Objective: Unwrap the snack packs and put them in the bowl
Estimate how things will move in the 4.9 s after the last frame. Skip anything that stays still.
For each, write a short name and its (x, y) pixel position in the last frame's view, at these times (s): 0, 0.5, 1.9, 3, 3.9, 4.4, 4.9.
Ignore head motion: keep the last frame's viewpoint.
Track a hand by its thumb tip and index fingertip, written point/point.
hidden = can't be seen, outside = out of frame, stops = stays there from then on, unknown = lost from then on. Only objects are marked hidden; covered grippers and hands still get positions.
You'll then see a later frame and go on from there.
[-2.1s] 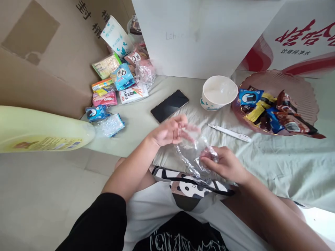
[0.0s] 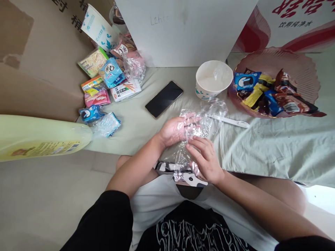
clear plastic wrap: (195, 134) (195, 138) (187, 140) (192, 119) (192, 132) (201, 132) (201, 136)
left hand: (187, 120)/(196, 115) (192, 146)/(208, 128) (190, 125)/(195, 124) (175, 106)/(178, 105) (190, 121)/(197, 121) (193, 127)/(193, 128) (193, 120)/(192, 125)
right hand: (186, 163)/(181, 145) (183, 181)/(174, 161) (202, 136)/(199, 130) (227, 125)/(221, 118) (203, 146)/(199, 144) (216, 127)/(215, 131) (214, 127)/(213, 127)

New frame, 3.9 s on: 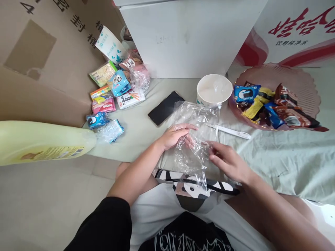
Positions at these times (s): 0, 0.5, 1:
clear plastic wrap: (194, 141) (202, 142) (202, 146)
left hand: (192, 130)/(198, 130) (194, 137)/(194, 137) (194, 130)/(194, 134)
right hand: (204, 156)/(201, 153) (217, 137)/(217, 141) (215, 137)/(215, 136)

